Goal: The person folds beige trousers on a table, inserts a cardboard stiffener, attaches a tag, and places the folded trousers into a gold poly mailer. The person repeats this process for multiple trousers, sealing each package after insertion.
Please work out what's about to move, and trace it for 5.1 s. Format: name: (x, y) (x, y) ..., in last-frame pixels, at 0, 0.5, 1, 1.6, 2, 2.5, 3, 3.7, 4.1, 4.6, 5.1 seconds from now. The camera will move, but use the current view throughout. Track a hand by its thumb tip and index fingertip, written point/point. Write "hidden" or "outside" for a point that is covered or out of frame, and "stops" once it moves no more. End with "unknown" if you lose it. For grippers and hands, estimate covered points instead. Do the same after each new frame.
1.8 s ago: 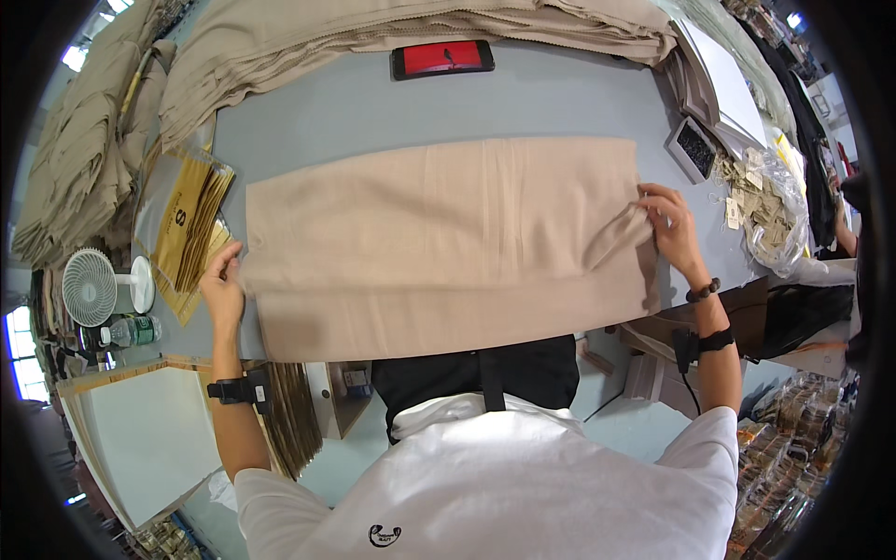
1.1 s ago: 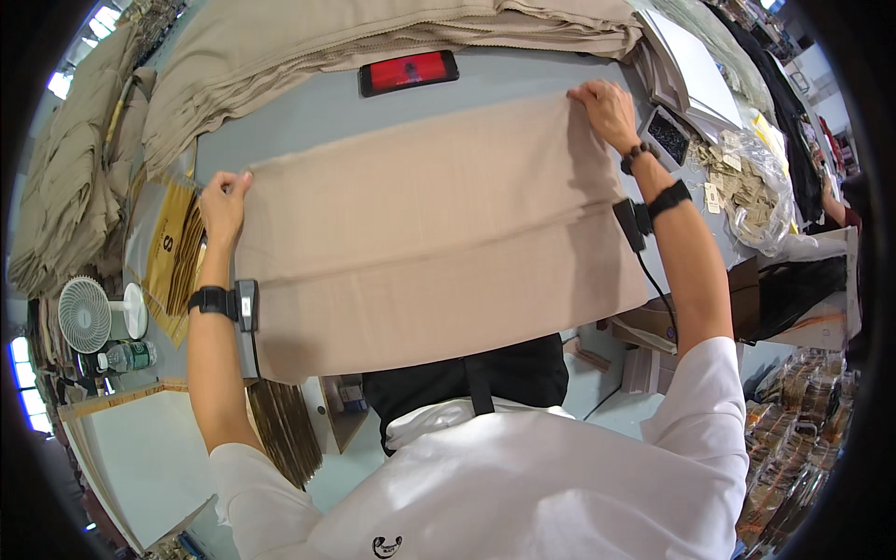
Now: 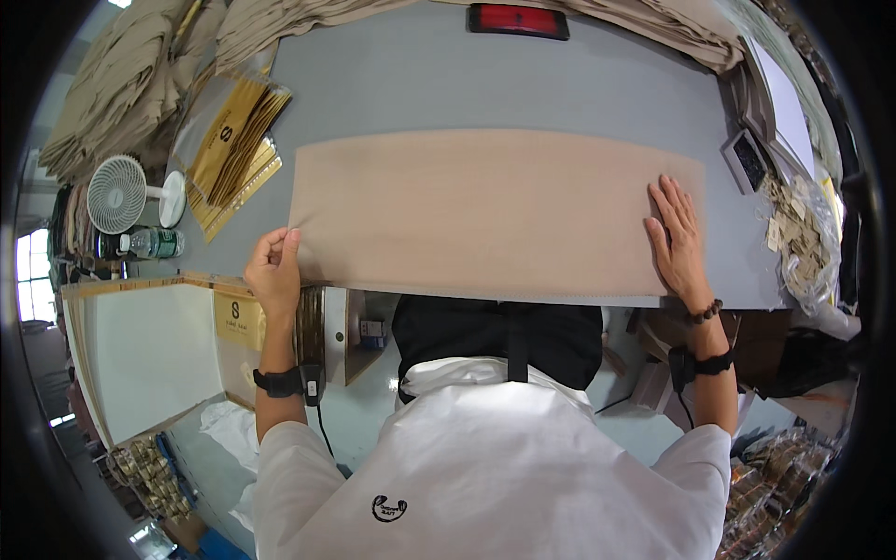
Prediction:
beige folded cloth: (490, 213) (518, 215) (518, 215) (518, 215) (518, 215) (656, 221) (570, 209) (427, 187) (412, 202) (519, 175) (519, 175)
white cardboard sheet: (784, 109) (784, 109) (784, 104) (757, 76) (523, 187) (494, 197) (415, 200) hidden hidden hidden hidden
left hand: (295, 231)/(287, 229) (307, 231)/(288, 221) (295, 232)/(281, 216) (305, 220)/(301, 202) (394, 191)/(402, 199) (384, 227)/(382, 235) (315, 250)/(314, 256) (328, 209)/(337, 212) (320, 238)/(301, 208) (345, 227)/(341, 194) (416, 212)/(413, 177)
right hand: (651, 217)/(654, 185) (691, 170)/(692, 157) (774, 124)/(786, 129) (759, 144)/(757, 129) (599, 296)/(592, 287) (701, 242)/(712, 229) (694, 226)/(701, 234) (377, 244)/(360, 215) (448, 231)/(434, 214) (635, 169)/(630, 160) (767, 241)/(776, 245)

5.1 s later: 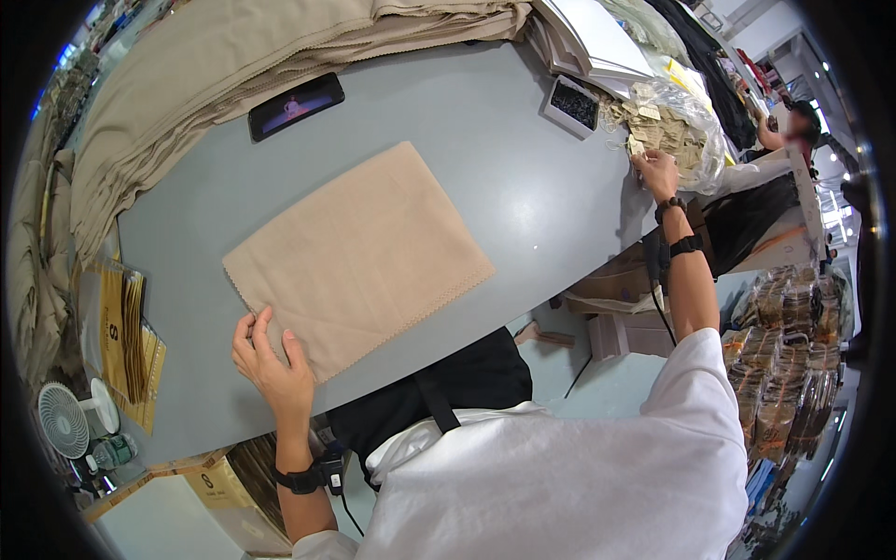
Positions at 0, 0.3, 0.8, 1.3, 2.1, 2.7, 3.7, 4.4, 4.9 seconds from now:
cream hang tag with string: (636, 147) (625, 120) (413, 242) (413, 242) (413, 242) (413, 242) (413, 242) (380, 270) (354, 301)
small safety pin: hidden hidden hidden hidden (523, 117) (364, 328) (344, 332) (320, 331) (313, 345)
left hand: (286, 337)/(266, 310) (283, 337)/(262, 311) (286, 336)/(265, 308) (284, 337)/(264, 309) (269, 345)/(260, 329) (354, 334)/(356, 333) (338, 342)/(335, 343) (317, 339)/(314, 339) (293, 358)/(295, 354)
right hand: (634, 158)/(645, 155) (626, 123)/(624, 128) (435, 205)/(437, 196) (560, 105)/(564, 100) (526, 116)/(522, 118) (373, 328)/(376, 326) (355, 328)/(359, 322) (339, 317)/(338, 307) (332, 347)/(324, 341)

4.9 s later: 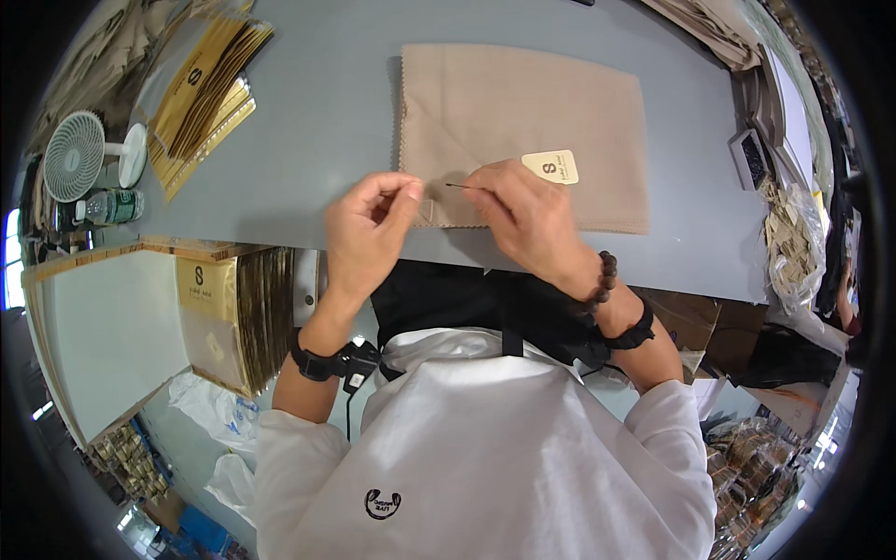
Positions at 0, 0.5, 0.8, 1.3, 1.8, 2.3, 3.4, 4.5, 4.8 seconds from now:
beige folded cloth: (521, 133) (519, 134) (520, 134) (519, 133) (518, 132) (518, 132) (518, 132) (586, 134) (552, 166)
cream hang tag with string: (552, 168) (538, 172) (536, 172) (534, 174) (521, 174) (522, 175) (602, 162) (602, 162) (560, 204)
small safety pin: (456, 185) (431, 202) (426, 209) (418, 198) (418, 205) (420, 207) hidden hidden hidden
gold and clear poly mailer: (195, 77) (195, 77) (195, 77) (195, 77) (195, 77) (195, 77) (218, 69) (334, 56) (362, 55)
left hand: (415, 186)/(416, 185) (409, 211)/(407, 205) (414, 205)/(407, 204) (399, 195)/(397, 191) (407, 210)/(415, 212) (412, 214)/(418, 215) (260, 130)/(258, 127) (384, 130)/(383, 110) (423, 130)/(415, 124)
right hand: (474, 199)/(474, 187) (449, 200)/(447, 195) (444, 205)/(444, 202) (434, 199)/(435, 200) (428, 215)/(423, 198) (438, 216)/(423, 203) (467, 182)/(463, 161) (556, 62)/(568, 45) (491, 99)/(494, 80)

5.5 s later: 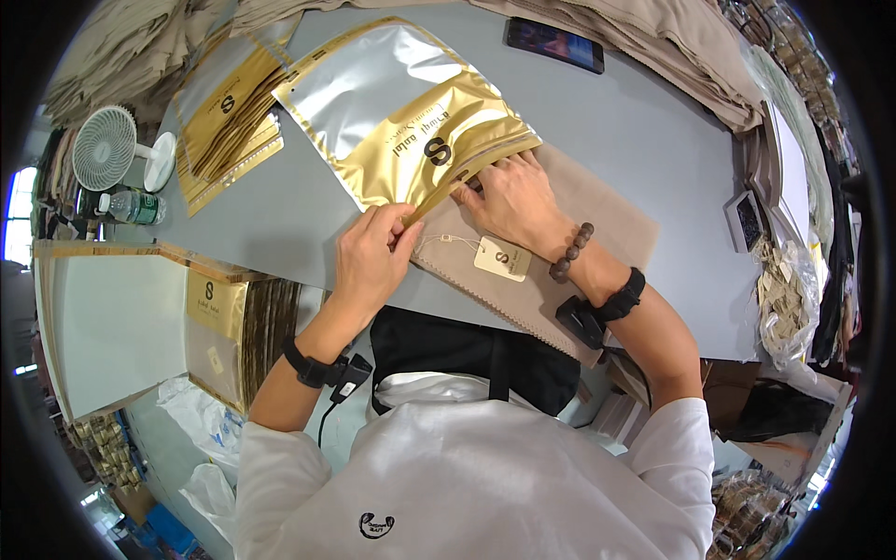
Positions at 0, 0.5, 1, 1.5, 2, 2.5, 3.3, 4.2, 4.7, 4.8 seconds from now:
beige folded cloth: (546, 259) (538, 243) (527, 229) (514, 229) (514, 278) (485, 269) (495, 265) (473, 270) (454, 224) (429, 173)
cream hang tag with string: (501, 258) (501, 263) (476, 242) (482, 283) (475, 254) (440, 241) (456, 243) (417, 180) (393, 143) (388, 136)
gold and clear poly mailer: (403, 119) (378, 119) (354, 131) (345, 174) (411, 114) (372, 121) (392, 132) (400, 145) (393, 138) (411, 160)
left hand: (415, 224)/(409, 214) (397, 215)/(391, 216) (407, 233)/(400, 231) (442, 120)/(434, 118) (426, 233)/(419, 209) (406, 237)/(407, 215) (427, 249)/(432, 232) (439, 307)/(434, 284) (457, 272)/(454, 243) (458, 288)/(452, 267)
right hand: (456, 185)/(471, 168) (422, 250)/(430, 219) (408, 198)/(410, 170) (411, 270)/(396, 246) (427, 215)/(429, 204) (440, 198)/(437, 173) (461, 211)/(464, 177) (524, 327)/(499, 312) (497, 292)/(460, 258) (481, 270)/(454, 238)

